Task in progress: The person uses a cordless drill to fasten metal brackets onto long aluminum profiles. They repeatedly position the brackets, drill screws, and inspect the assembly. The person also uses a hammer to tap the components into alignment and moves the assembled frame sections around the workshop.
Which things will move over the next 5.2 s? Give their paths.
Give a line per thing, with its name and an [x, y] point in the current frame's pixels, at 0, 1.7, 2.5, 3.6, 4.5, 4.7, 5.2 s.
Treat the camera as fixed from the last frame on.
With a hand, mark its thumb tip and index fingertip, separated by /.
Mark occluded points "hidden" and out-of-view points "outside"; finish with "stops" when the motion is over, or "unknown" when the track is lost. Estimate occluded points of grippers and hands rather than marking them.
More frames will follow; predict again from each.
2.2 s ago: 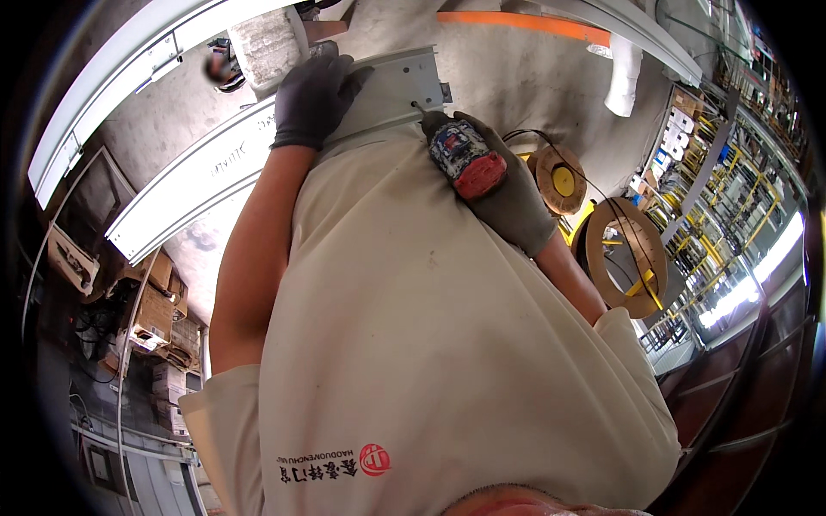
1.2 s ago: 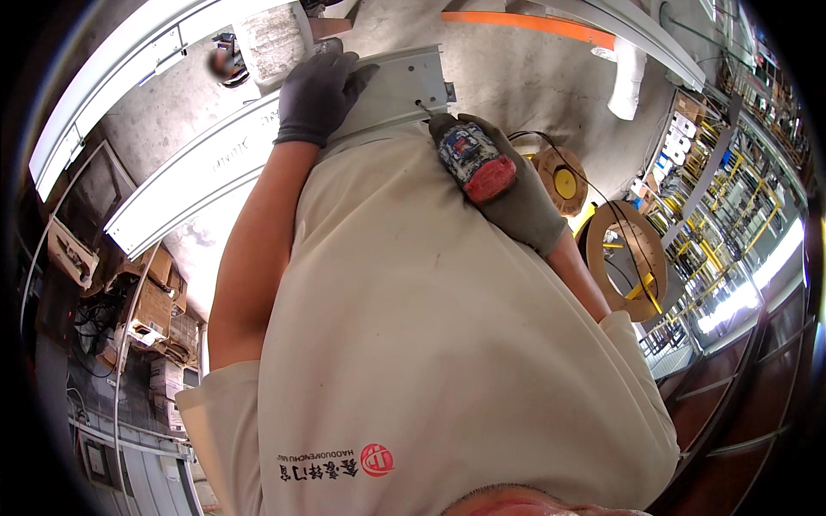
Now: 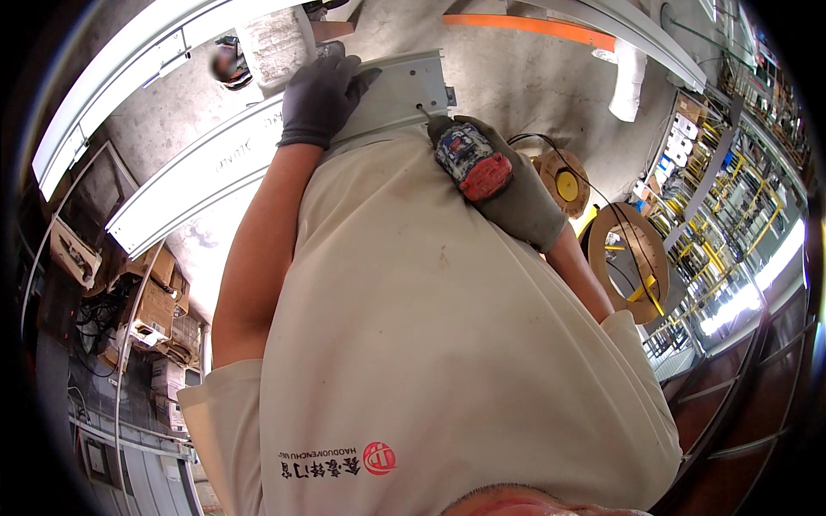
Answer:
red and black cordless drill: [470, 157] [522, 20] outside outside stops
small metal corner bracket: [450, 95] [450, 95] [450, 95] [451, 94] [465, 154] [467, 151] [458, 151]
left hand: [372, 77]/[354, 59] [375, 72]/[355, 67] [382, 72]/[360, 72] [367, 70]/[346, 64] [408, 130]/[397, 57] [413, 132]/[399, 59] [415, 137]/[408, 66]
right hand: [456, 184]/[463, 120] [473, 60]/[472, 15] outside [455, 73]/[422, 74] [456, 130]/[437, 119] [454, 127]/[438, 118] [447, 130]/[434, 124]

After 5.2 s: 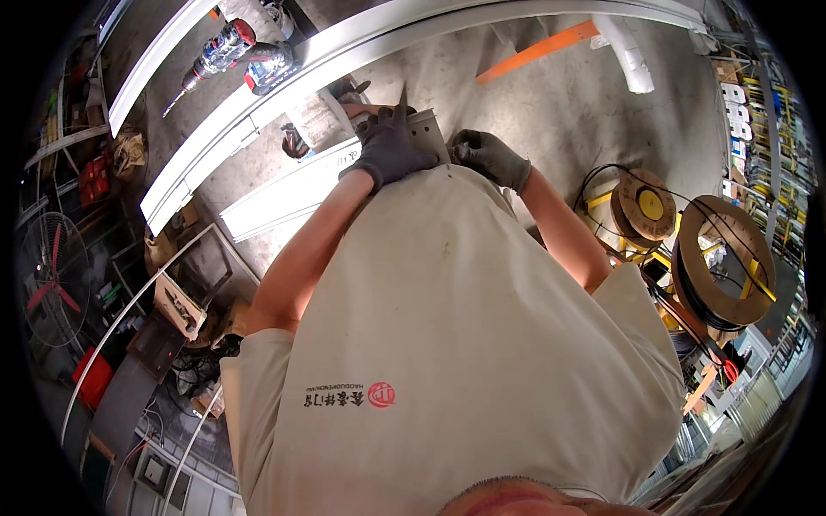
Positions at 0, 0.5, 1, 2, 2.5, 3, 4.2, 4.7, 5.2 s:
wide white aluminum profile with handwriting: [323, 178] [314, 183] [315, 186] [314, 185] [310, 186] [310, 184] [309, 185] [333, 181] [296, 143]
small metal corner bracket: [453, 151] [448, 142] [445, 145] [438, 140] [440, 139] [440, 139] [437, 138] [431, 135] [410, 110]
left hand: [432, 160]/[410, 110] [418, 141]/[407, 100] [413, 131]/[408, 106] [413, 152]/[400, 92] [410, 156]/[401, 94] [412, 156]/[407, 94] [408, 153]/[404, 94] [395, 129]/[384, 116] [294, 58]/[277, 59]
right hand: [456, 147]/[450, 149] [452, 136]/[438, 141] [449, 138]/[439, 140] [443, 134]/[432, 138] [442, 135]/[432, 137] [442, 137]/[433, 139] [441, 137]/[432, 138] [440, 125]/[426, 130] [479, 71]/[425, 78]

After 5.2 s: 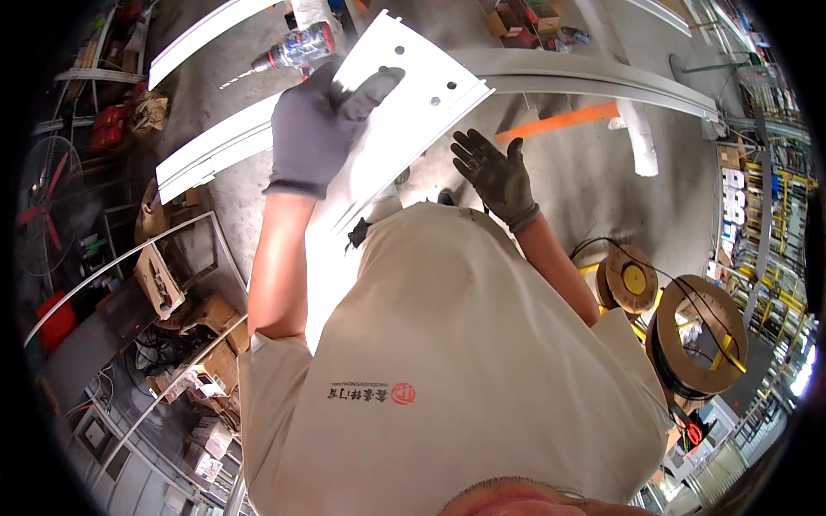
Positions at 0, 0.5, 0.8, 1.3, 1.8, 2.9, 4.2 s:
wide white aluminum profile with handwriting: [361, 161] [350, 170] [352, 171] [362, 183] [385, 165] [333, 253] [181, 380]
small metal corner bracket: [463, 156] [459, 100] [453, 43] [484, 80] hidden [364, 140] [162, 357]
left hand: [387, 85]/[363, 78] [362, 85]/[323, 65] [360, 78]/[337, 62] [370, 102]/[337, 73] [406, 125]/[357, 116] [293, 251]/[322, 252] [181, 384]/[195, 380]
right hand: [519, 139]/[467, 132] [505, 134]/[422, 101] [544, 113]/[418, 84] [430, 172]/[414, 144] [448, 149]/[429, 149] [407, 178]/[395, 158] [162, 370]/[165, 364]

